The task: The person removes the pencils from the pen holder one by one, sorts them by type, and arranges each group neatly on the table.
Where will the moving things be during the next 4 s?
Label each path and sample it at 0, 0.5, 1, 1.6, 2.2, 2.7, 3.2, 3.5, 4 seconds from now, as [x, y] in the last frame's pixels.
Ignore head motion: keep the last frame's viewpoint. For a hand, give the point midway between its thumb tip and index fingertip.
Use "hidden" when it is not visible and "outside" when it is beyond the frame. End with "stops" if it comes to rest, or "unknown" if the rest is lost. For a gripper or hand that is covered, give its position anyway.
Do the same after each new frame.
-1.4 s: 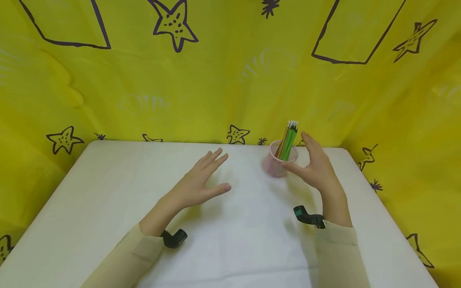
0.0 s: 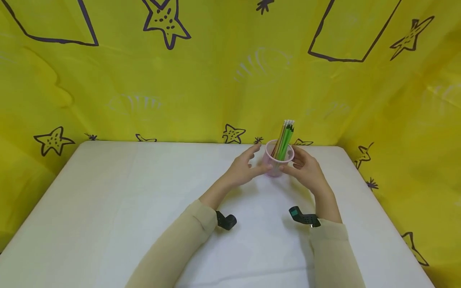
pink pen holder: [277, 158] [276, 158] [272, 158] [265, 160] [254, 163] [241, 166] [226, 170] [219, 172] [216, 174]
left hand: [270, 154] [274, 152] [271, 150] [263, 153] [251, 156] [239, 159] [223, 164] [216, 166] [213, 169]
right hand: [289, 155] [287, 155] [284, 154] [276, 156] [264, 157] [251, 159] [238, 163] [232, 166] [230, 169]

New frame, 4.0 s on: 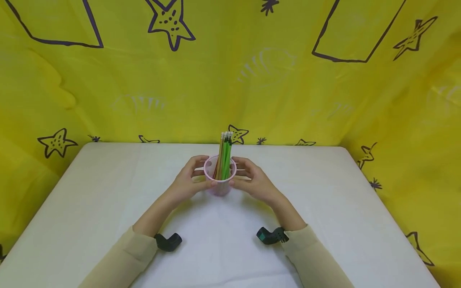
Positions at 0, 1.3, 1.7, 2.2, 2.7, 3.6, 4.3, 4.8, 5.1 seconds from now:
green pencil: hidden hidden hidden hidden [227, 165] [238, 158] [253, 153] [256, 157] [255, 162]
right hand: [234, 170] [234, 170] [237, 157] [234, 157] [233, 157] [250, 148] [264, 139] [263, 145] [260, 148]

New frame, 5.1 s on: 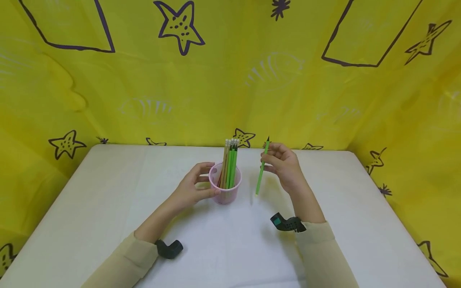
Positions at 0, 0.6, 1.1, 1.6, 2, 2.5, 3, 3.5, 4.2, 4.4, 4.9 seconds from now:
green pencil: [262, 166] [262, 176] [261, 180] [260, 186] [260, 188] [261, 188] [260, 189] [259, 193] stops
right hand: [267, 152] [264, 159] [263, 163] [260, 171] [260, 174] [262, 173] [263, 170] [255, 162] [248, 157] [246, 157] [241, 155]

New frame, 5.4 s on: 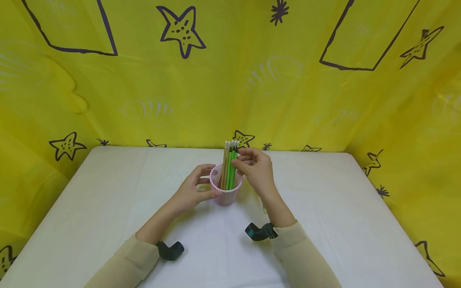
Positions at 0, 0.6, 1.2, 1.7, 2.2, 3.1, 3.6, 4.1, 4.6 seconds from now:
green pencil: [233, 170] [235, 168] [241, 167] [249, 165] [256, 161] [265, 159] [269, 152] [271, 151] [273, 158]
right hand: [239, 157] [241, 156] [248, 156] [262, 150] [273, 145] [281, 141] [286, 138] [286, 137] [282, 138]

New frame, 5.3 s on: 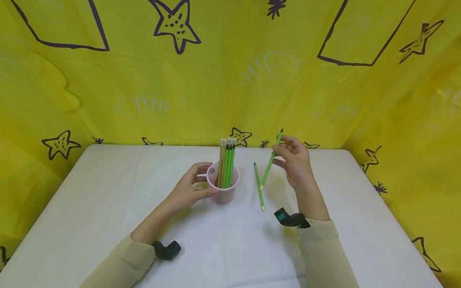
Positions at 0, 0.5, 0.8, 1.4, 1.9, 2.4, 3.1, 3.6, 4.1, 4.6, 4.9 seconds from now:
green pencil: [272, 158] [273, 161] [274, 162] [273, 170] [270, 177] [268, 181] [265, 184] [261, 186] stops
right hand: [278, 142] [279, 143] [279, 144] [276, 152] [272, 158] [269, 165] [265, 169] [266, 165] [260, 158] [252, 159] [251, 160]

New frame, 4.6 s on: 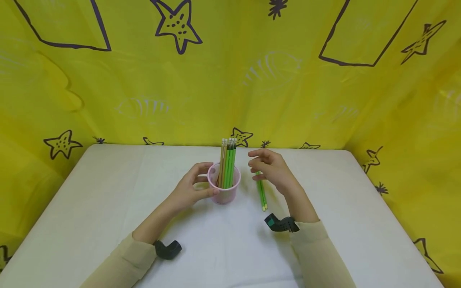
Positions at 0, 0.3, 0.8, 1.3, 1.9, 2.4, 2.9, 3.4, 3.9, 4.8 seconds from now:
green pencil: hidden hidden hidden hidden [233, 166] [235, 162] [236, 162] [242, 157] [253, 154] [264, 154]
right hand: [253, 159] [252, 160] [250, 160] [241, 157] [238, 158] [242, 155] [244, 153] [252, 146] [264, 140] [273, 139]

